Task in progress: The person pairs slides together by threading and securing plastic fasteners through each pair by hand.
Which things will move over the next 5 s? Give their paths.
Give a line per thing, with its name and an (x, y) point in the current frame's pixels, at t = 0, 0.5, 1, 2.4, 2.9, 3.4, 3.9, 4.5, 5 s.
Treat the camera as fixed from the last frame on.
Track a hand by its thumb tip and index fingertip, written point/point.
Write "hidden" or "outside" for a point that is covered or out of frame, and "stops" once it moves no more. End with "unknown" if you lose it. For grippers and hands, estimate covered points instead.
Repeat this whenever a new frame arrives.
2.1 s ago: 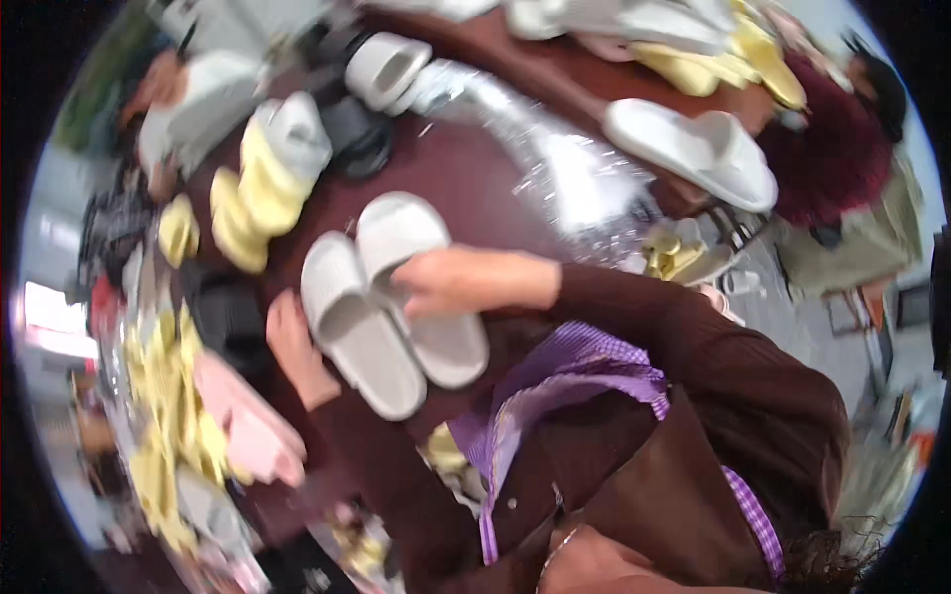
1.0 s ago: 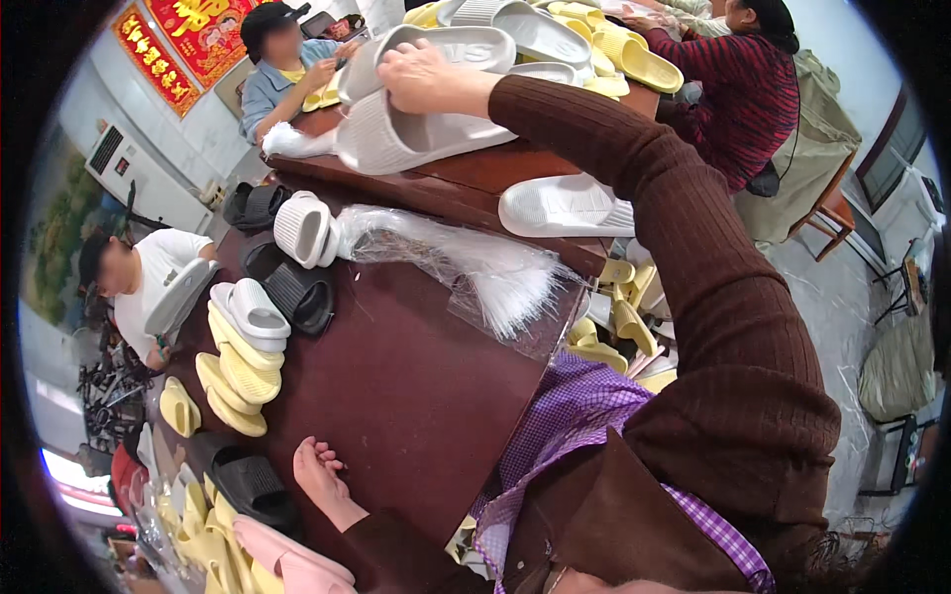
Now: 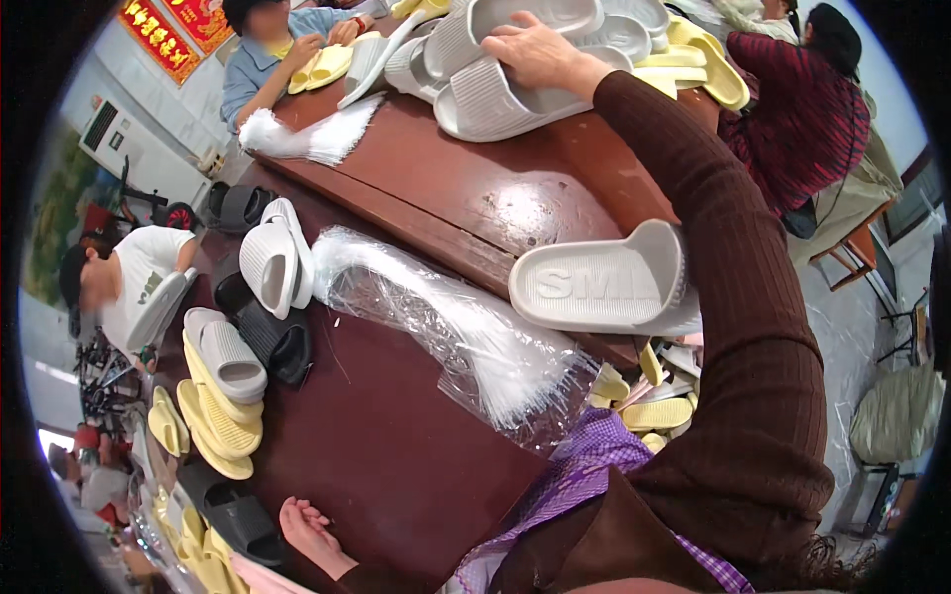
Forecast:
pair of gray slides: (517, 71) (513, 40) (506, 59) (522, 195) stops
pink slide: outside outside outside (351, 582) (378, 551) (341, 554) (343, 499) stops
pink slide: (277, 574) (277, 574) (277, 574) (321, 534) (390, 505) (415, 457) (405, 483) stops
thin plastic fastener: hidden hidden hidden hidden hidden hidden hidden (599, 413) (591, 450)
left hand: (287, 503)/(290, 496) (289, 492)/(292, 485) (291, 486)/(297, 480) outside outside/(368, 593) (274, 570)/(270, 559) (455, 466)/(445, 457) (568, 428)/(558, 422) (574, 444)/(571, 432)
right hand: (504, 57)/(490, 50) (535, 21)/(505, 12) (517, 38)/(494, 29) (366, 507)/(349, 493) (381, 469)/(374, 460) (333, 407)/(325, 393) (461, 372)/(443, 359) (648, 395)/(643, 383) (614, 458)/(611, 460)

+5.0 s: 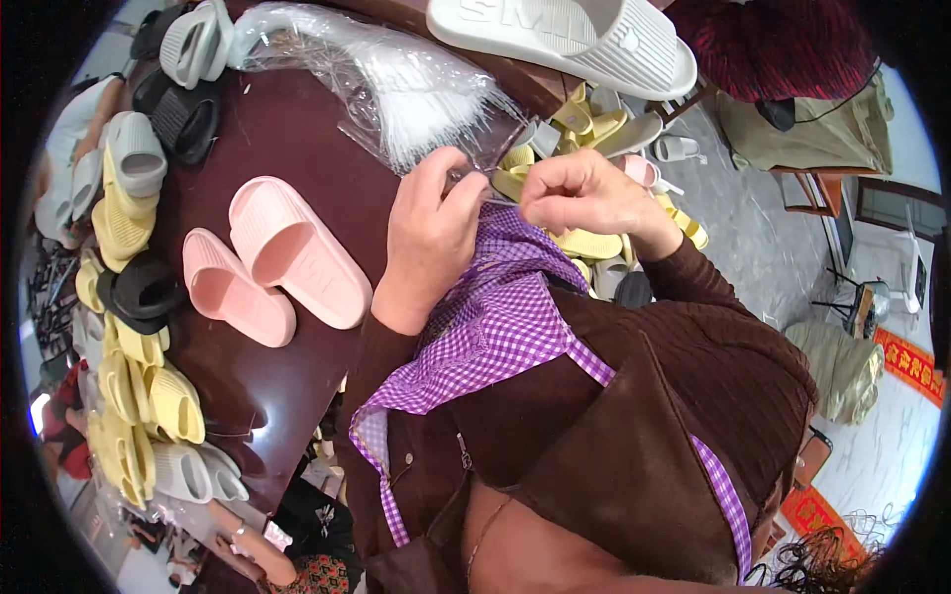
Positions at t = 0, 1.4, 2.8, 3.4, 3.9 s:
thin plastic fastener: (502, 200) (243, 457) (318, 361) (315, 285) (301, 242)
left hand: (482, 192)/(479, 171) (248, 482)/(247, 470) (311, 391)/(299, 390) (323, 308)/(328, 327) (319, 276)/(324, 289)
right hand: (529, 215)/(525, 218) (382, 108)/(354, 91) (298, 254)/(321, 253) (298, 217)/(314, 203) (254, 172)/(263, 156)

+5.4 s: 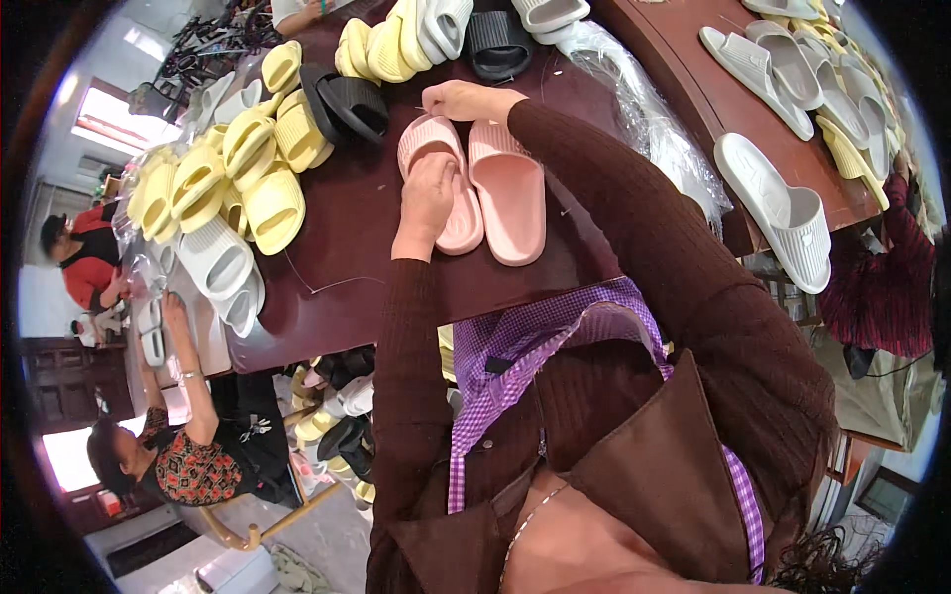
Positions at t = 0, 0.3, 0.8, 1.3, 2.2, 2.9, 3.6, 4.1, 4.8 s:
thin plastic fastener: (435, 119) (440, 110) (444, 104) (479, 99) (469, 114) (464, 113) (467, 115) stops
left hand: (452, 165)/(453, 164) (447, 164)/(449, 161) (431, 126)/(433, 106) (476, 121)/(478, 117) (451, 116)/(457, 117) (455, 115)/(456, 115) (456, 117)/(456, 118) (457, 118)/(456, 118) (462, 124)/(464, 121)
right hand: (432, 111)/(428, 111) (451, 106)/(448, 105) (456, 111)/(455, 105) (485, 103)/(483, 98) (489, 114)/(482, 110) stops

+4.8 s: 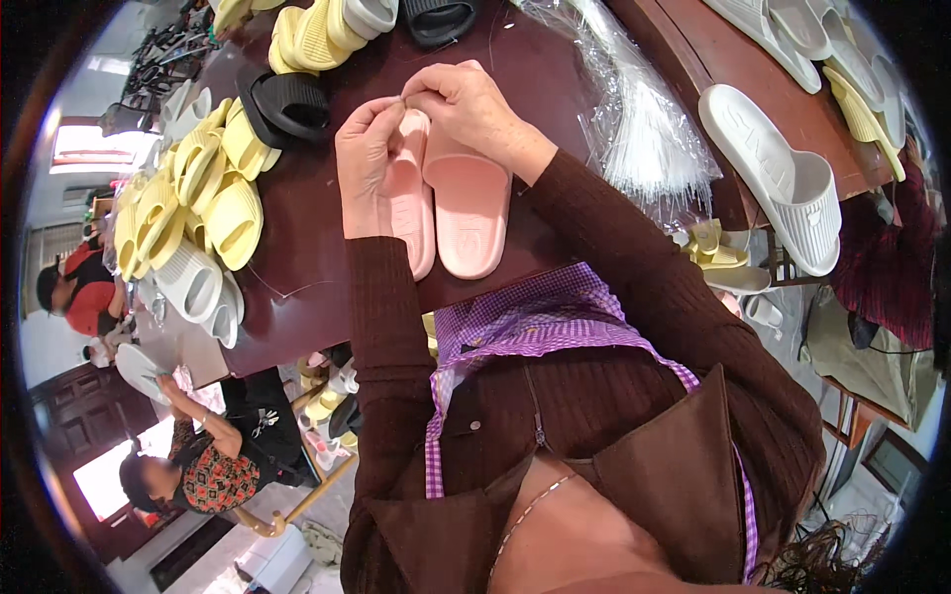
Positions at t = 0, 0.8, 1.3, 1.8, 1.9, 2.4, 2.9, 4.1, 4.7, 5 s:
pink slide: (407, 199) (408, 186) (492, 95) (706, 17) stops
pink slide: (468, 198) (473, 147) (557, 17) outside outside stops
yellow slide: hidden hidden hidden (138, 260) (138, 260) hidden hidden (168, 223) (381, 136) (395, 168)
yellow slide: hidden hidden hidden (147, 276) (147, 276) hidden hidden (176, 273) (407, 202) (472, 222)
left hand: (395, 106)/(398, 102) (346, 159)/(356, 152) (369, 151)/(383, 144) (318, 181)/(323, 156) (264, 220)/(256, 167) (183, 507)/(83, 390) (145, 305)/(130, 203) (195, 321)/(185, 308) (419, 266)/(422, 238) (363, 250)/(387, 234)
right hand: (416, 98)/(415, 94) (419, 179)/(418, 150) (555, 63)/(567, 53) outside outside (334, 507)/(235, 365) (438, 211)/(386, 188) (527, 224)/(515, 223) (441, 229)/(438, 203) (514, 231)/(496, 211)

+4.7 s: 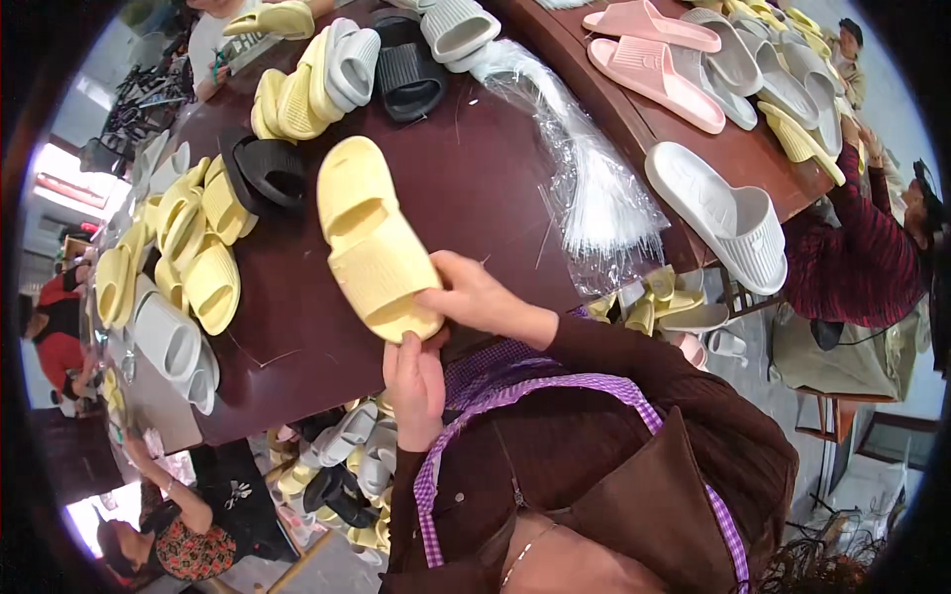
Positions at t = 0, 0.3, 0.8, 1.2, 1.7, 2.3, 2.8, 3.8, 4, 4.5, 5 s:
yellow slide: (363, 205) (376, 237) (359, 293) (358, 281) (326, 304) (283, 302) (369, 259) stops
yellow slide: (386, 270) (449, 289) (444, 316) (447, 306) (424, 322) (488, 254) (453, 264) stops
thin plastic fastener: hidden hidden hidden hidden hidden hidden hidden (420, 324) (421, 336) (438, 338) (469, 304)
left hand: (400, 332)/(401, 305) (345, 316)/(367, 301) (304, 303)/(315, 295) (298, 295)/(309, 289) (276, 298)/(292, 290) (212, 260)/(216, 243) (507, 228)/(494, 215) (411, 366)/(409, 367) (411, 375)/(407, 376) (390, 325)/(400, 327) (466, 331)/(463, 318)
right hand: (420, 297)/(416, 271) (490, 295)/(471, 278) (486, 294)/(470, 271) (490, 286)/(473, 262) (480, 303)/(450, 276) (468, 182)/(438, 169) (552, 143)/(542, 129) (569, 193)/(554, 171) (535, 234)/(518, 215) (479, 338)/(470, 328) (495, 268)/(489, 276)

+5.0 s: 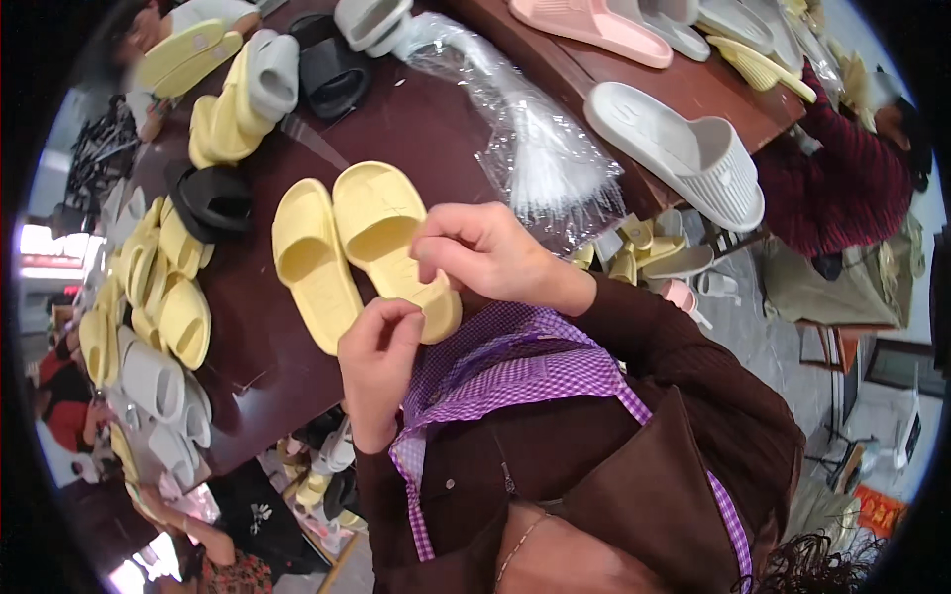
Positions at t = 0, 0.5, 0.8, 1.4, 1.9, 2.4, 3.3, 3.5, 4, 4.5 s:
thin plastic fastener: (412, 294) (435, 360) (431, 346) (418, 264) (418, 253) (387, 321) (358, 266) (357, 260) (354, 254) (297, 181)
left hand: (417, 322)/(411, 309) (437, 372)/(429, 373) (433, 353)/(428, 363) (426, 282)/(421, 296) (428, 283)/(422, 296) (388, 354)/(386, 370) (327, 266)/(325, 265) (326, 254)/(323, 252) (326, 251)/(325, 249) (300, 213)/(299, 195)
right hand: (427, 252)/(424, 262) (455, 318)/(462, 337) (441, 291)/(448, 307) (409, 209)/(428, 205) (374, 154)/(382, 148) (373, 181)/(378, 179) (372, 166)/(375, 164) (349, 159)/(350, 154) (305, 182)/(305, 181) (320, 174)/(312, 171)

